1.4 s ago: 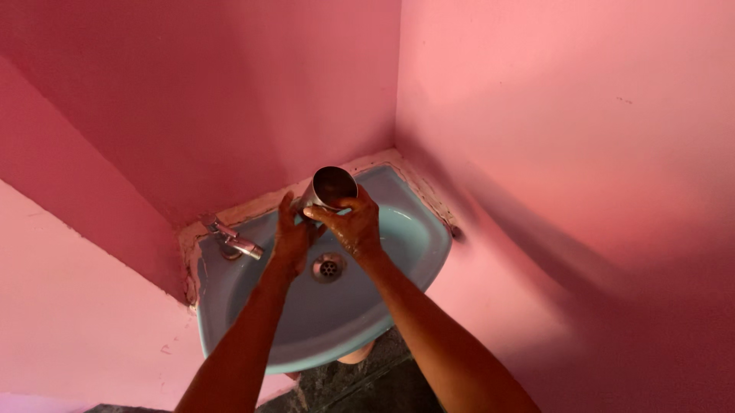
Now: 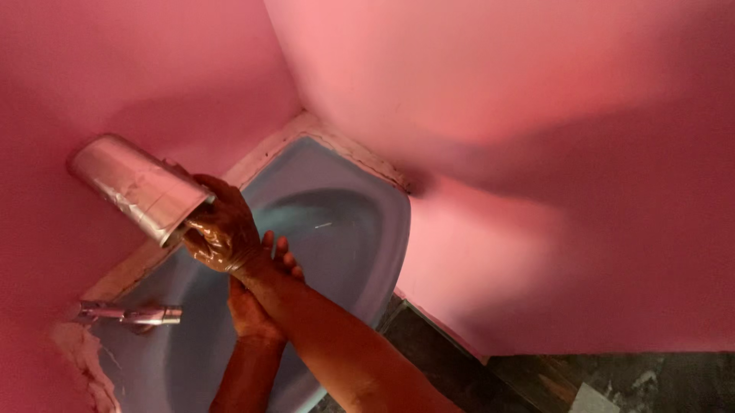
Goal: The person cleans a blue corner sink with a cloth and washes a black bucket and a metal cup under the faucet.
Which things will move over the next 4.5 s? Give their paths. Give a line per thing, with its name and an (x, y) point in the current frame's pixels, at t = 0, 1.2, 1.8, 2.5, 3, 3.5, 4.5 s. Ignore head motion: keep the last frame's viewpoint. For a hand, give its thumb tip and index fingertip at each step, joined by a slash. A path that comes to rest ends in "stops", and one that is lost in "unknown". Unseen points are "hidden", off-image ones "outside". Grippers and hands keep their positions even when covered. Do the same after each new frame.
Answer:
stainless steel cup: (142, 188) (238, 306) (222, 331) (218, 332) (220, 327) stops
left hand: (234, 257)/(267, 235) (166, 299)/(154, 273) (141, 252)/(134, 274) (133, 274)/(131, 283) (131, 281)/(119, 261) (132, 290)/(118, 258) (137, 298)/(121, 261)
right hand: (186, 239)/(180, 220) (226, 342)/(232, 309) (236, 353)/(213, 289) (220, 365)/(216, 291) (223, 364)/(220, 290) (224, 362)/(221, 289) (218, 364)/(215, 291)

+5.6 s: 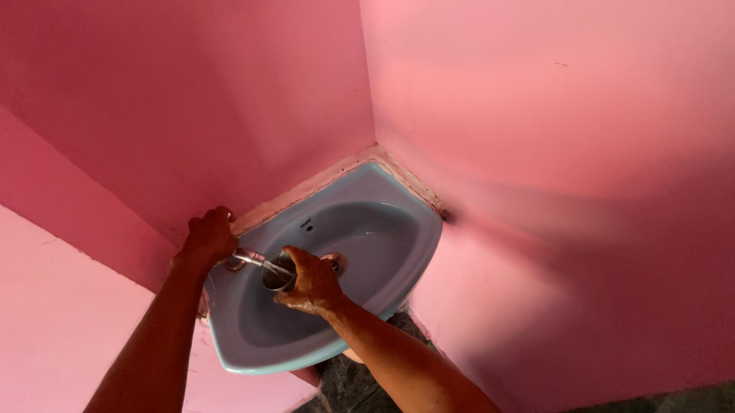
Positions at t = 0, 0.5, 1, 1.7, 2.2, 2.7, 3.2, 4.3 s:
stainless steel cup: (281, 275) (283, 276) (295, 274) (388, 222) (387, 209) (375, 195) (387, 200) (300, 302)
left hand: (234, 239)/(229, 217) (256, 262)/(243, 233) (257, 235)/(247, 236) (377, 202)/(384, 175) (369, 193)/(375, 168) (367, 196)/(370, 170) (361, 193)/(361, 170) (254, 307)/(253, 266)
right hand: (276, 301)/(286, 248) (279, 304)/(287, 252) (281, 294)/(299, 243) (368, 213)/(390, 176) (366, 200)/(390, 162) (359, 188)/(380, 153) (367, 192)/(385, 150) (279, 314)/(286, 232)

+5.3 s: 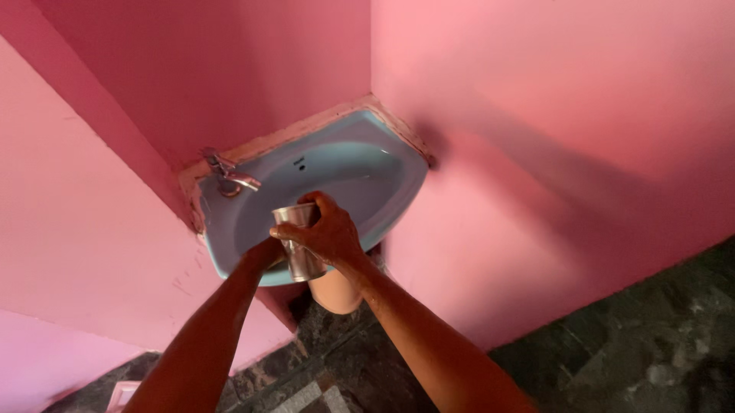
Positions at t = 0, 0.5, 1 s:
stainless steel cup: (301, 242) (365, 223) (321, 214)
left hand: (306, 254)/(299, 248) (355, 212)/(353, 221) (317, 161)/(338, 175)
right hand: (278, 236)/(305, 203) (340, 207)/(368, 192) (317, 186)/(320, 184)

